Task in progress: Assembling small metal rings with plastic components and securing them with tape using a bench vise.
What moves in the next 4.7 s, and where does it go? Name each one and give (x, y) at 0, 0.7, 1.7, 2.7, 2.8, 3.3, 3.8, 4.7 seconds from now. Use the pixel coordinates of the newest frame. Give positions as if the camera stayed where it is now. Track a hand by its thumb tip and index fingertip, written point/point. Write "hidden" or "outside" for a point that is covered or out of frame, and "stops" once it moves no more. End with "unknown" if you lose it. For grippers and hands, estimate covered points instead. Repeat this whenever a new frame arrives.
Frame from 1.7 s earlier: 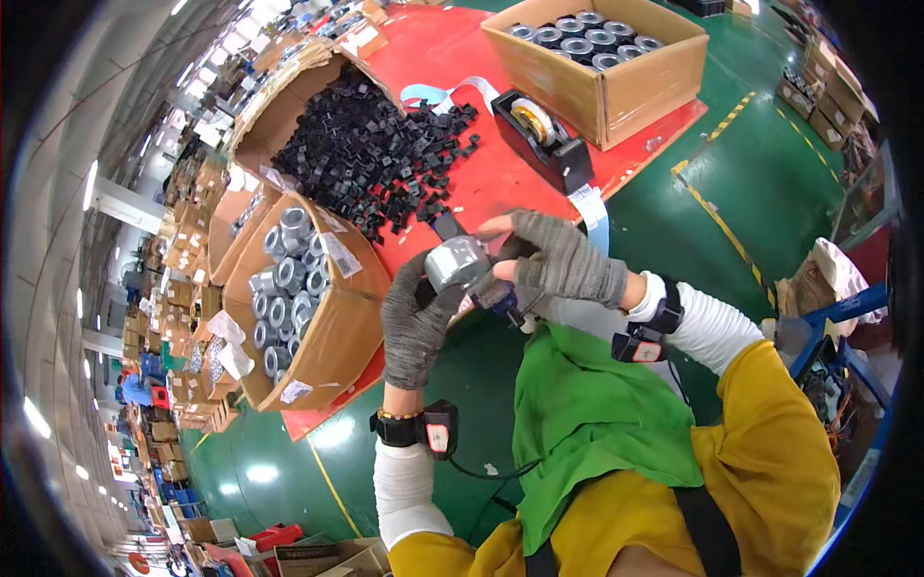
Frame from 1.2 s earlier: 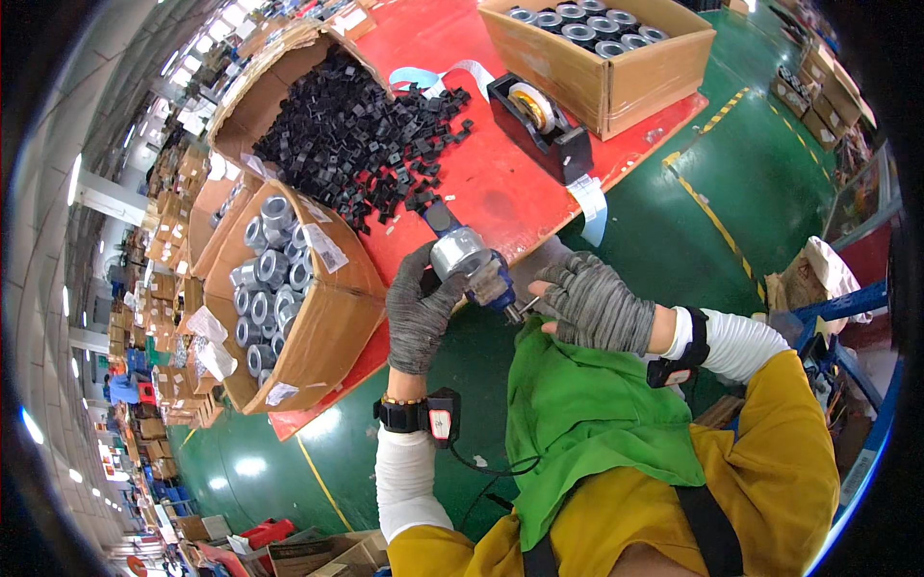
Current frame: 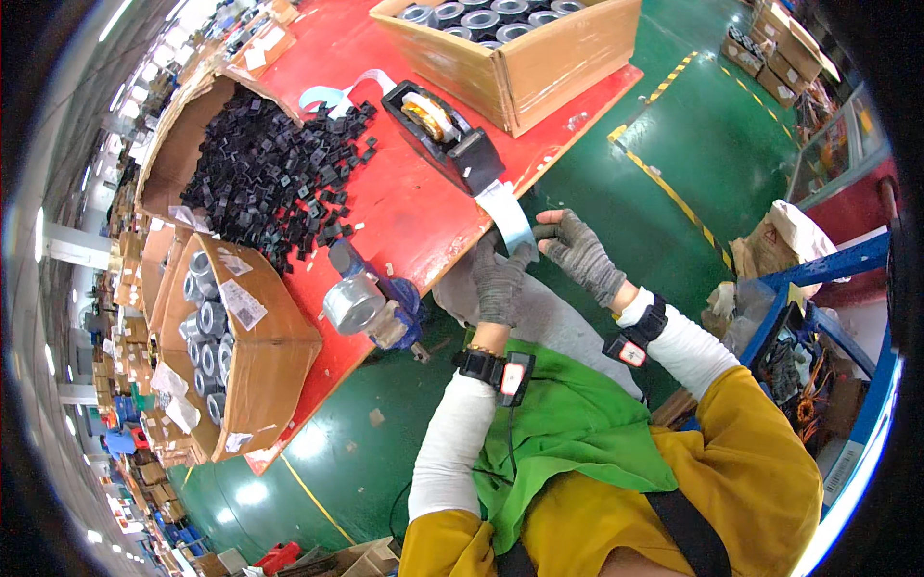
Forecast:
black plastic bracket: hidden hidden (316, 239) (315, 290) (322, 298) (337, 310) stops
small white label: hidden hidden (534, 245) (313, 296) (317, 300) (336, 303) (338, 307) hidden
left hand: (526, 246)/(506, 231) (524, 230)/(511, 219) (326, 233)/(325, 236) (315, 288)/(309, 256) (321, 296)/(316, 262) (337, 300)/(334, 272) (338, 303)/(336, 273) (315, 299)/(317, 282)
right hand: (537, 246)/(536, 218) (518, 233)/(520, 218) (544, 252)/(549, 239) (329, 294)/(334, 281) (333, 308)/(340, 292) (352, 306)/(356, 289) (342, 305)/(342, 272) (339, 279)/(342, 265)

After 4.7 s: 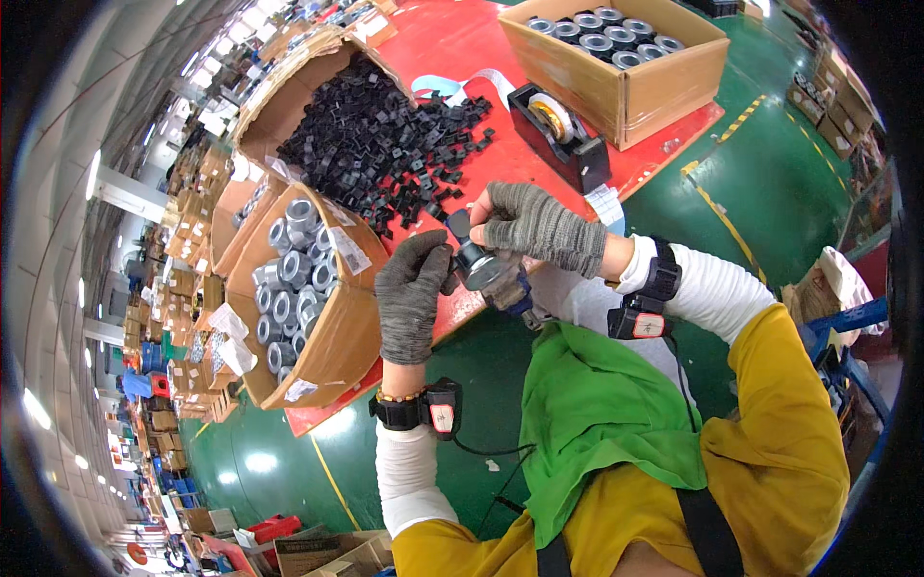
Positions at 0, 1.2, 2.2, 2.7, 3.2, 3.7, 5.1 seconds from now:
piece of clear tape: hidden (648, 203) (657, 239) (646, 264) (526, 326) (533, 329) hidden
left hand: (444, 250)/(444, 237) (558, 156)/(607, 168) (594, 161)/(599, 164) (635, 206)/(628, 188) (406, 246)/(461, 238) (399, 250)/(466, 220) (520, 336)/(524, 342)
right hand: (475, 234)/(476, 224) (682, 230)/(688, 220) (685, 272)/(692, 264) (672, 333)/(675, 316) (578, 388)/(570, 369) (573, 379)/(571, 361) (530, 285)/(497, 282)

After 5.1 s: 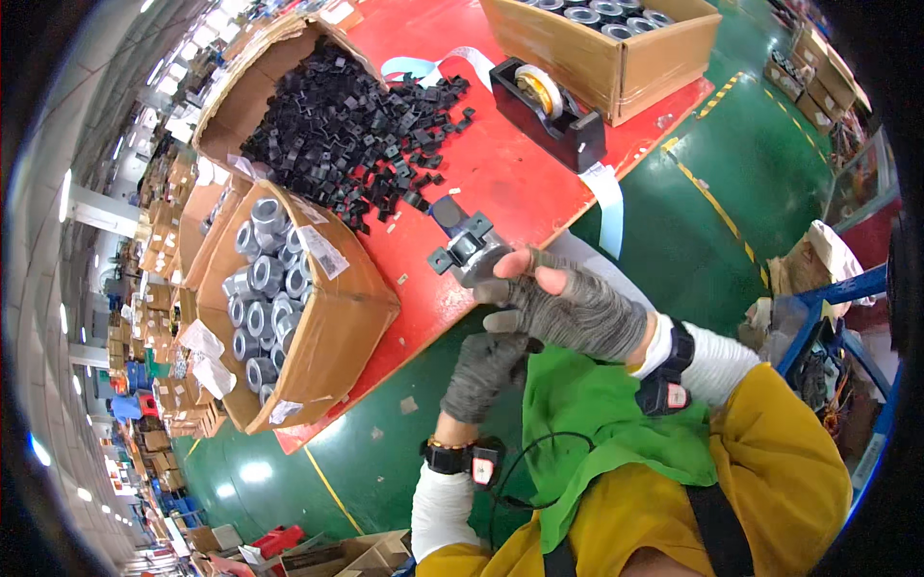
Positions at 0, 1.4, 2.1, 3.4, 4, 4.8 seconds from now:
silver metal ring: (481, 260) (481, 260) (490, 260) (548, 214) (666, 15) outside
black plastic bracket: (462, 245) (462, 245) hidden hidden (643, 2) hidden
left hand: (521, 332)/(525, 338) (411, 204)/(416, 187) (496, 261)/(468, 227) (552, 229)/(523, 182) (472, 238)/(415, 184) (454, 329)/(431, 317)
right hand: (539, 279)/(499, 278) (484, 274)/(483, 258) (548, 325)/(539, 306) (570, 271)/(562, 201) (672, 15)/(661, 14) outside

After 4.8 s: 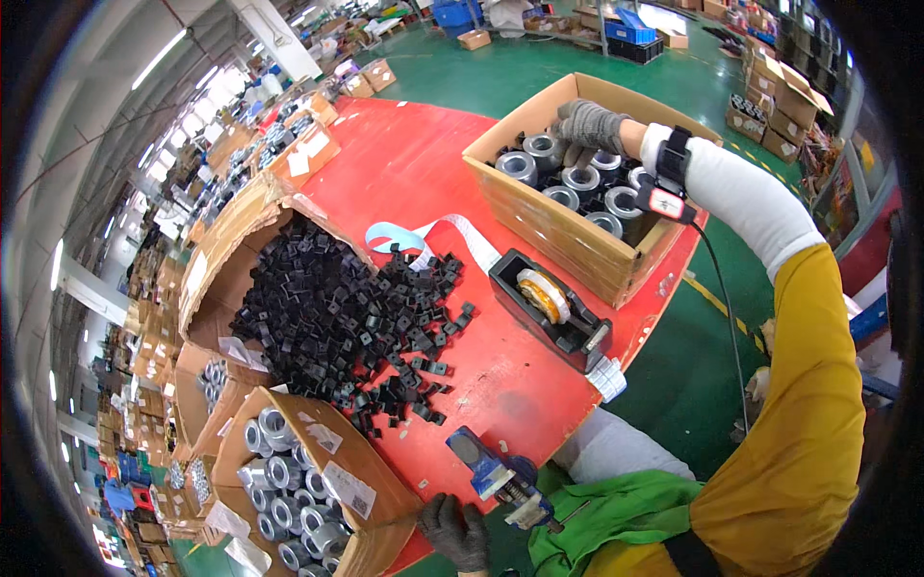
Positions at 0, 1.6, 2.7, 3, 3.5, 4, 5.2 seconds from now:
silver metal ring: hidden hidden (299, 543) (413, 520) (491, 487) (495, 486) (505, 504)
left hand: (471, 509)/(448, 502) (468, 556)/(455, 539) (316, 556)/(283, 528) (426, 526)/(391, 503) (507, 492)/(469, 452) (523, 496)/(469, 450) (612, 393)/(600, 371)
right hand: (550, 133)/(549, 140) outside (608, 475)/(606, 460) (580, 507)/(570, 475) (576, 516)/(566, 482) (544, 524)/(537, 495) (617, 386)/(619, 356)

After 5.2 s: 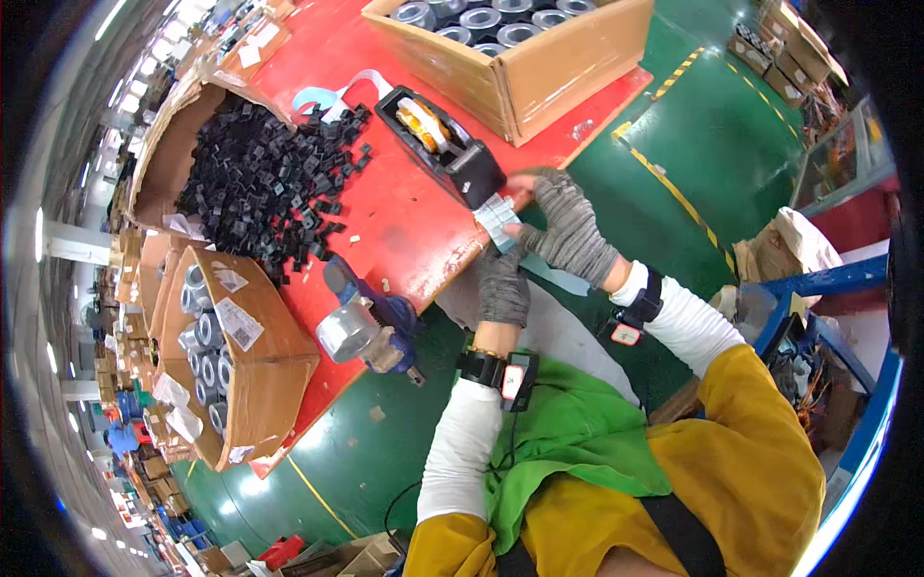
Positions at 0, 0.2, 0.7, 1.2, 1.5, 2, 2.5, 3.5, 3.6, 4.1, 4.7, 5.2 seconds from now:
black plastic bracket: hidden hidden hidden hidden hidden hidden hidden (306, 321) (322, 337) (339, 369) (331, 361) (328, 336)
light blue label strip: (501, 224) (504, 240) (531, 246) (521, 249) (516, 249) (514, 247) (521, 283) stops
small white label: hidden hidden hidden hidden hidden hidden hidden (385, 295) (339, 339) (333, 369) (329, 364) hidden
left hand: (525, 252)/(512, 225) (525, 248)/(505, 223) (558, 279)/(551, 261) (555, 289)/(546, 268) (552, 282)/(545, 262) (554, 283)/(546, 263) (328, 331)/(334, 311) (294, 319)/(292, 290) (304, 332)/(304, 300) (330, 361)/(323, 324) (330, 360)/(326, 332) (307, 332)/(299, 304)
right hand: (512, 233)/(513, 198) (464, 214)/(493, 137) (466, 190)/(498, 141) (549, 265)/(553, 244) (552, 277)/(552, 259) (556, 277)/(561, 264) (560, 269)/(565, 258) (402, 296)/(411, 283) (356, 334)/(365, 319) (347, 368)/(351, 350) (351, 367)/(339, 315) (323, 307)/(324, 291)

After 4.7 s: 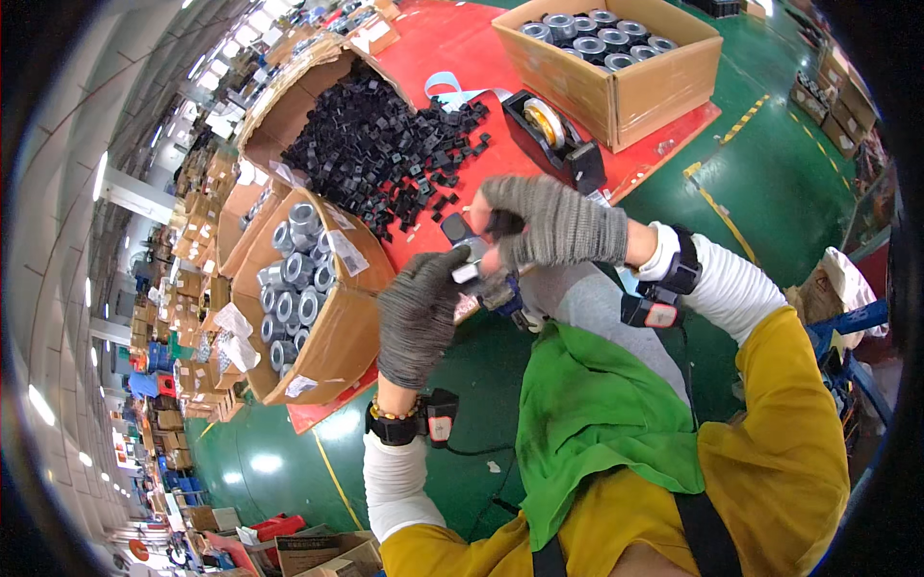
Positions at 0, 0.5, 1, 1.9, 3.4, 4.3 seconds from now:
piece of clear tape: hidden hidden hidden (645, 217) (522, 311) (520, 320)
left hand: (453, 283)/(462, 251) (435, 256)/(428, 234) (406, 287)/(419, 278) (559, 159)/(608, 175) (405, 229)/(465, 219) (388, 239)/(453, 220)
right hand: (488, 275)/(485, 232) (463, 231)/(465, 220) (544, 155)/(547, 157) (679, 249)/(687, 241) (587, 378)/(585, 358) (555, 361)/(556, 346)

